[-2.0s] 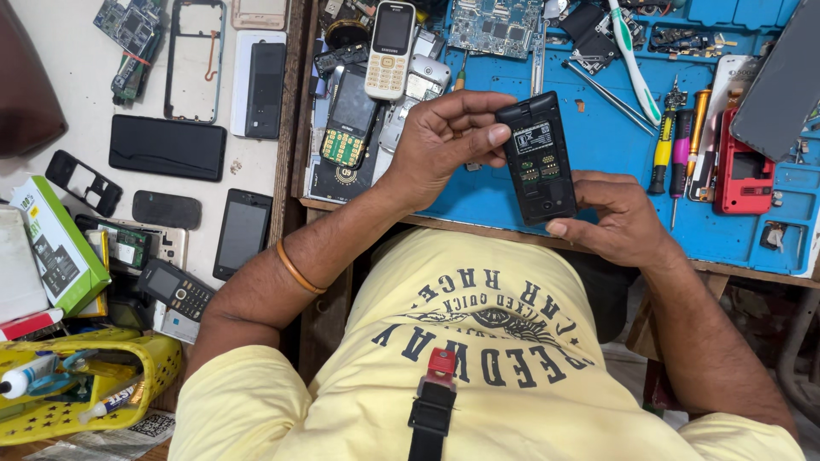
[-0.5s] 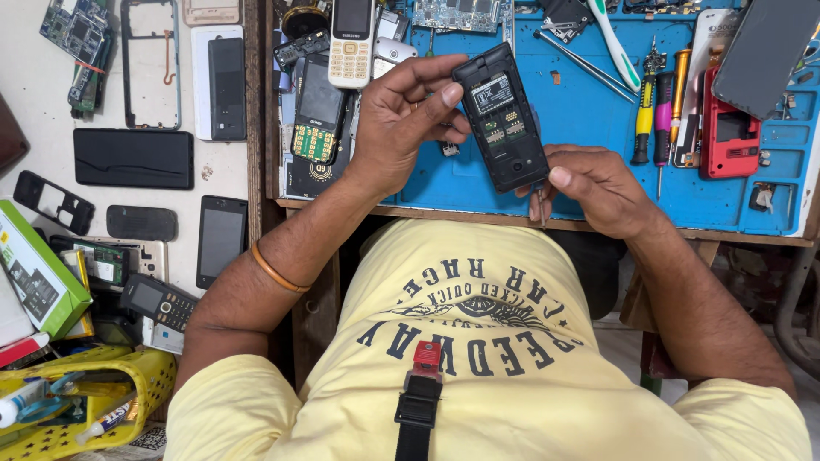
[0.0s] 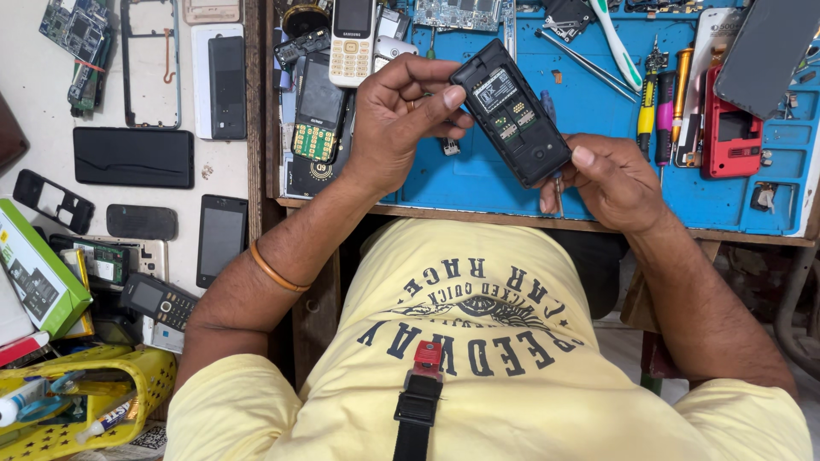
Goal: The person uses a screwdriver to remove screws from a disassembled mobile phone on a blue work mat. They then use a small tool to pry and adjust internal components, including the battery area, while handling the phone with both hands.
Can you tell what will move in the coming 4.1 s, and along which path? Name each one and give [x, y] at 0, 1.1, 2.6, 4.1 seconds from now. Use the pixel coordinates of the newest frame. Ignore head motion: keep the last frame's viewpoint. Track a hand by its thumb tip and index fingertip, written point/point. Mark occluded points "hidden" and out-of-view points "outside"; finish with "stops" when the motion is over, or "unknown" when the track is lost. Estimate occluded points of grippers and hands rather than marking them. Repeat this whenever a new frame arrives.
black phone with open back: [510, 113] [550, 123] [534, 139] [468, 180]
blue-handled screwdriver: [552, 134] [605, 95] [596, 94] [603, 156]
left hand: [452, 94]/[454, 71] [484, 158]/[466, 132] [472, 126]/[469, 97] [457, 165]/[513, 146]
right hand: [585, 148]/[542, 169] [641, 104]/[598, 134] [605, 121]/[578, 133] [548, 161]/[623, 136]

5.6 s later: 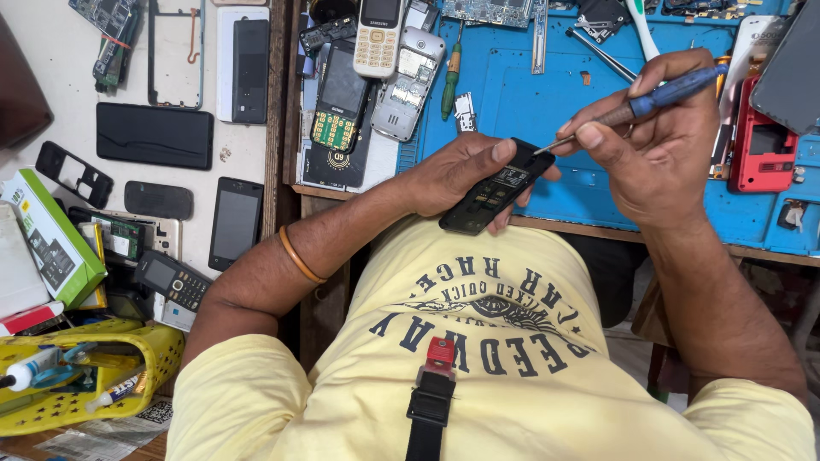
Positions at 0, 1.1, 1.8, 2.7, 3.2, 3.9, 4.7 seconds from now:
black phone with open back: [497, 187] [502, 166] [508, 178] [508, 169] [517, 167] [496, 133] [506, 141]
blue-handled screwdriver: [634, 109] [659, 157] [625, 108] [626, 196] [630, 123] [586, 89] [577, 114]
left hand: [503, 142]/[548, 177] [497, 136]/[547, 158] [512, 144]/[545, 185] [513, 140]/[544, 177] [521, 152]/[538, 179] [498, 107]/[523, 137] [512, 124]/[529, 148]
right hand: [591, 125]/[643, 96] [603, 154]/[670, 136] [583, 126]/[628, 97] [564, 180]/[618, 170] [587, 135]/[634, 105] [569, 113]/[589, 78] [708, 122]/[737, 115]

